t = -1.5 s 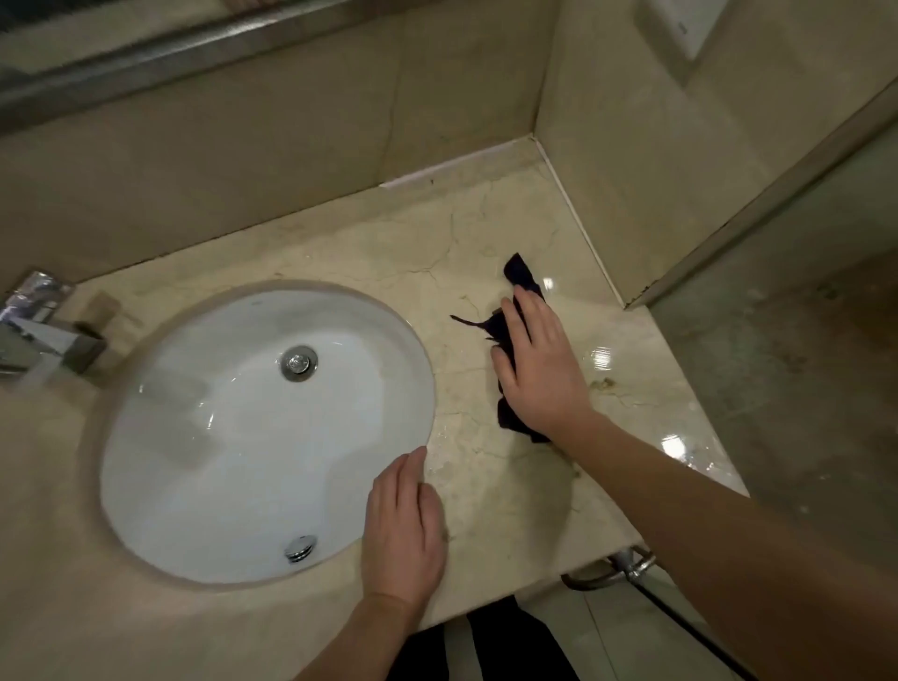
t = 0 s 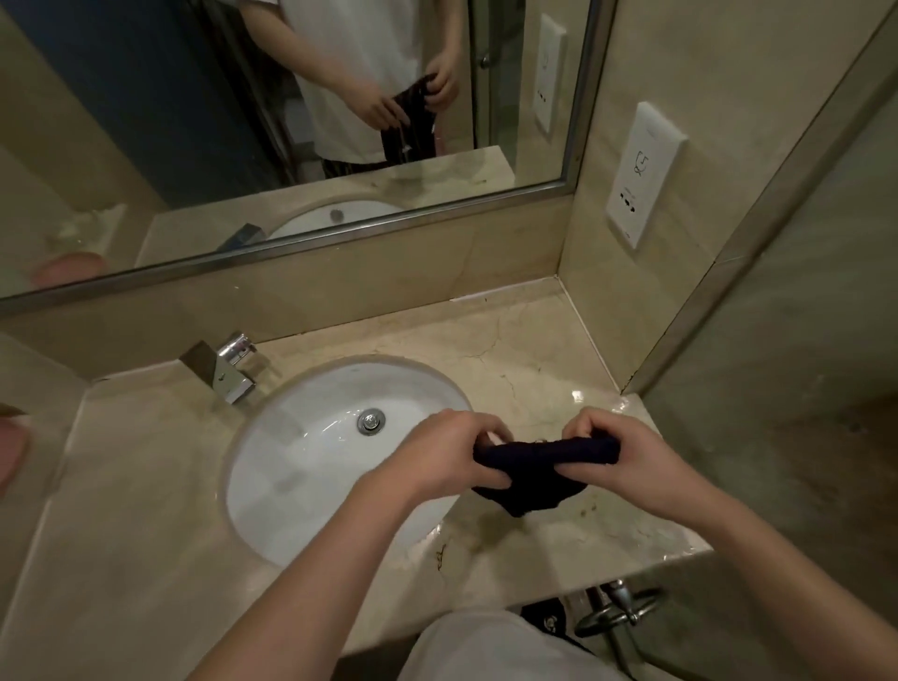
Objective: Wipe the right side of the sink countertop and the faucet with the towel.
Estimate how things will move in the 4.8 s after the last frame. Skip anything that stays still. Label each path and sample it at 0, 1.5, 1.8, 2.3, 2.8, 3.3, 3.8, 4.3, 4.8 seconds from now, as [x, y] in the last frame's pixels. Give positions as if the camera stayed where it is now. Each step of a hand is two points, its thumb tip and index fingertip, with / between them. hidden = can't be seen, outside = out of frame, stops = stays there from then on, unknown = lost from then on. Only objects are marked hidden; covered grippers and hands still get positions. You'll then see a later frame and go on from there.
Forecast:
dark navy towel: [537, 470] [532, 411] [523, 413] [479, 343] [557, 385] [532, 347] [563, 367] [550, 502] [631, 451]
left hand: [511, 478]/[516, 441] [469, 446]/[466, 435] [463, 444]/[452, 429] [479, 451]/[478, 444] [477, 451]/[478, 446] [475, 448]/[478, 447] [477, 451]/[477, 447] [474, 464]/[469, 449] [459, 507]/[455, 484]
right hand: [560, 468]/[585, 458] [499, 430]/[497, 390] [484, 432]/[476, 402] [455, 352]/[451, 331] [524, 394]/[534, 365] [497, 352]/[504, 328] [536, 375]/[540, 348] [507, 515]/[506, 473] [603, 453]/[608, 419]

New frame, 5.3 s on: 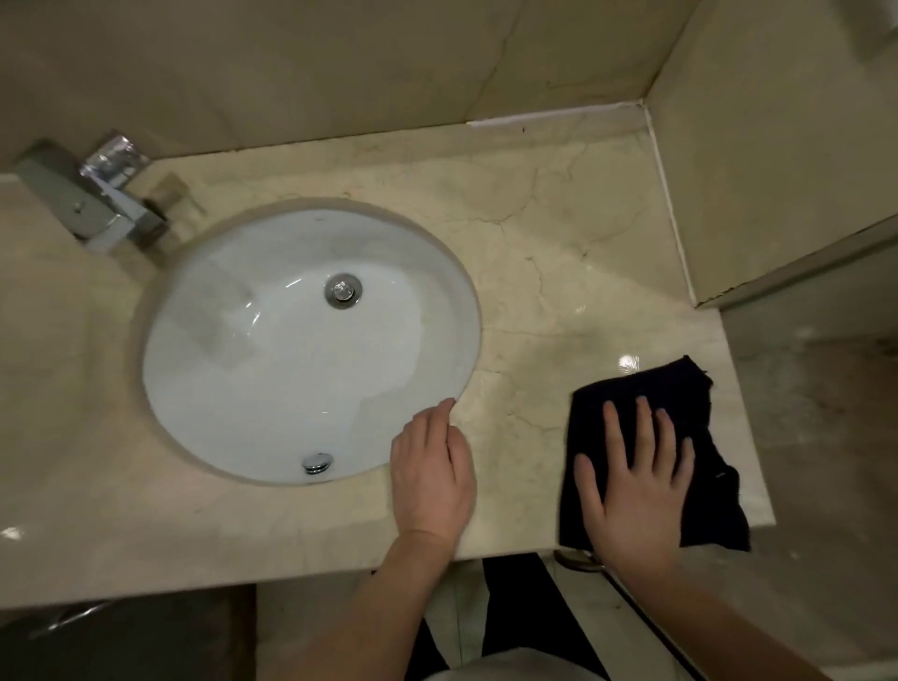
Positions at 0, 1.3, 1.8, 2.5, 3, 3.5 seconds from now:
dark navy towel: [651, 455] [197, 512] [259, 514] [134, 404] [139, 324] [110, 355]
left hand: [445, 430]/[448, 403] [89, 515]/[99, 473] [77, 474]/[91, 448] [66, 429]/[76, 409] [79, 431]/[83, 412] [88, 429]/[99, 418]
right hand: [589, 456]/[617, 406] [136, 511]/[196, 439] [212, 504]/[257, 467] [102, 393]/[149, 363] [131, 305]/[187, 307] [49, 358]/[168, 334]

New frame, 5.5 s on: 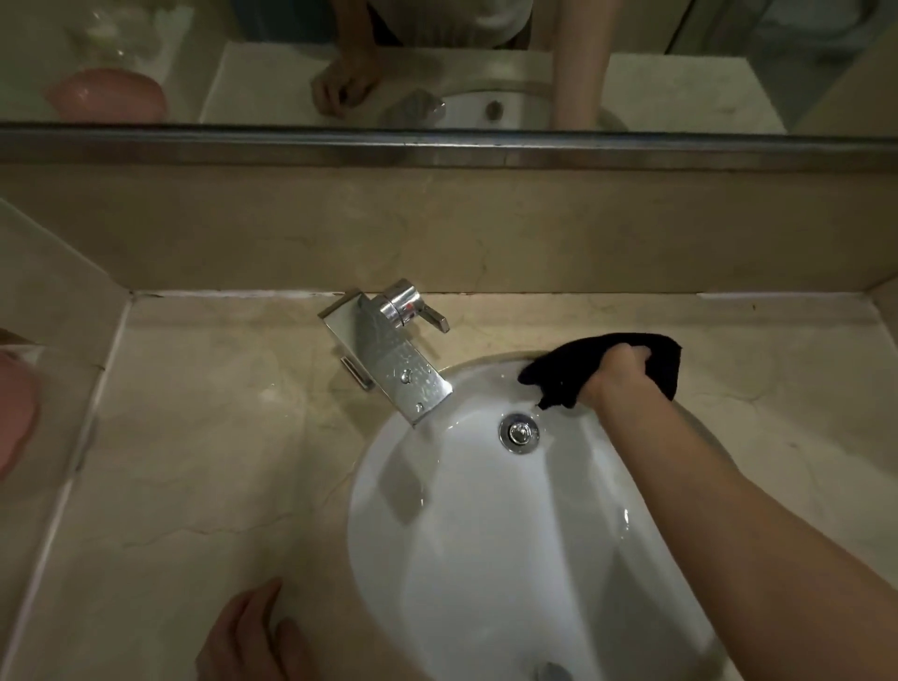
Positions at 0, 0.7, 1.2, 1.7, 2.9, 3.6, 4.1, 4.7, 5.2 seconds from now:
dark navy towel: [600, 365] [684, 355] [669, 359] [786, 562] outside outside outside [286, 594] [356, 360]
left hand: [289, 612]/[279, 588] [298, 623]/[282, 584] [283, 624]/[271, 582] [284, 631]/[276, 589] [273, 637]/[273, 590] [259, 676]/[285, 629] outside [178, 607]/[198, 556] [202, 566]/[216, 529]
right hand: [632, 349]/[625, 369] [672, 358]/[702, 354] [629, 391]/[619, 338] [736, 568]/[753, 514] outside outside/[443, 666] outside [266, 600]/[275, 581] [345, 366]/[348, 312]

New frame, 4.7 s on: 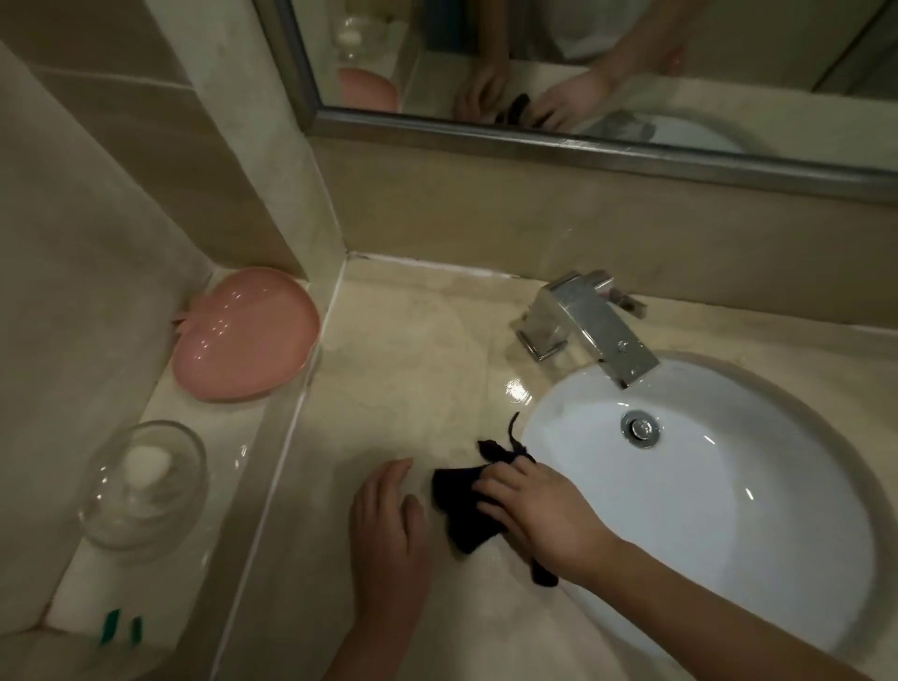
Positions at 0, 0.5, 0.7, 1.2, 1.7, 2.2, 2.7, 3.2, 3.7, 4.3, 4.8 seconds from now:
dark navy towel: [488, 506] [586, 325] [551, 296] [622, 349] [597, 285] [604, 289] [627, 301] [635, 315] [642, 311] [623, 338] [504, 343]
left hand: [409, 497]/[410, 464] [411, 473]/[413, 450] stops
right hand: [480, 505]/[472, 496] [585, 327]/[576, 286] [543, 298]/[541, 263] [648, 357]/[628, 332] [592, 277]/[573, 266] [597, 279]/[576, 258] [626, 276]/[606, 278] [608, 284]/[617, 305] [649, 296]/[633, 301] [611, 398]/[561, 369] [479, 374]/[465, 351]

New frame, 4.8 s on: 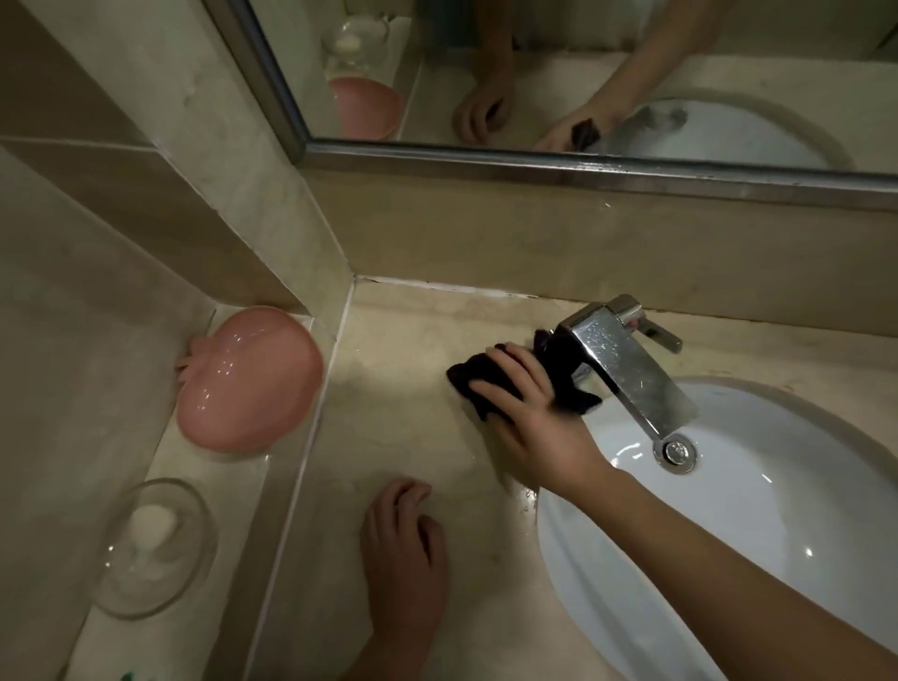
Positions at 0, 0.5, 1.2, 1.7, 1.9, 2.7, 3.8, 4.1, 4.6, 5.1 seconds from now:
dark navy towel: [519, 379] [480, 342] [401, 339] [510, 322] [540, 313] [610, 320] [809, 357] [696, 347] [653, 340] [768, 360]
left hand: [425, 520]/[429, 493] [424, 521]/[431, 492] [422, 515]/[432, 491] [423, 515]/[432, 480] [422, 512]/[432, 480] [426, 511]/[428, 495] [475, 501]/[461, 468] [565, 451]/[542, 410] [559, 446]/[541, 408] [554, 446]/[534, 412]
right hand: [492, 413]/[477, 389] [474, 379]/[470, 348] [422, 356]/[387, 333] [506, 309]/[511, 313] [568, 278]/[553, 305] [624, 335]/[610, 329] [814, 364]/[822, 341] [699, 359]/[694, 334] [657, 367]/[666, 338] [779, 366]/[783, 343]

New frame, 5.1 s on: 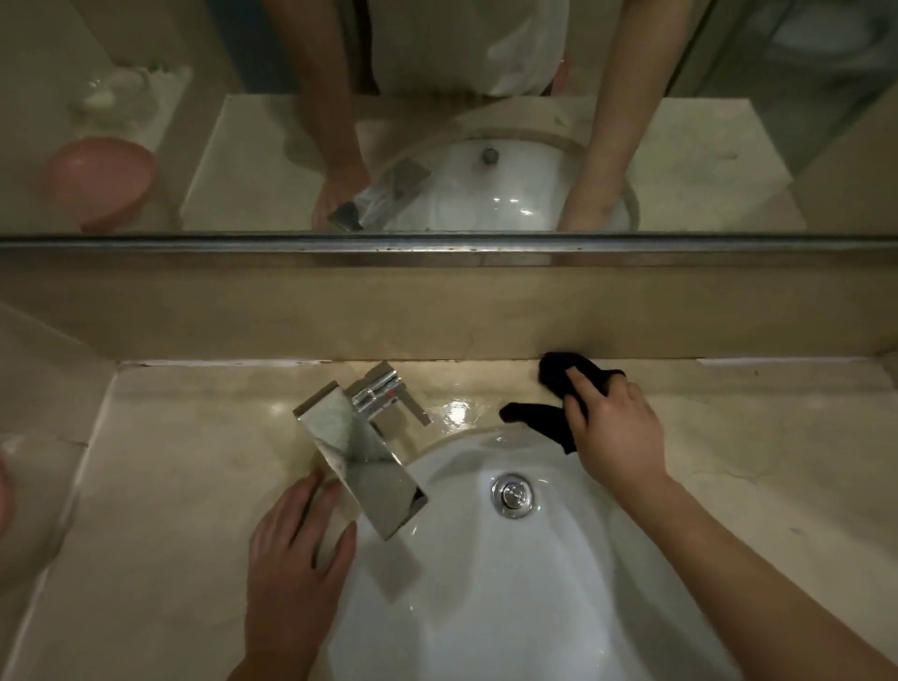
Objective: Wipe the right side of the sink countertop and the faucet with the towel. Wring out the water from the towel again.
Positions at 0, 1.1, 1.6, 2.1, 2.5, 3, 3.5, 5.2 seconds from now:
dark navy towel: [570, 396] [716, 413] [859, 483] [818, 396] [845, 506] outside outside outside
right hand: [578, 401]/[581, 376] [729, 429]/[712, 402] [826, 519]/[840, 478] [804, 419]/[805, 393] [855, 544]/[843, 500] outside outside outside

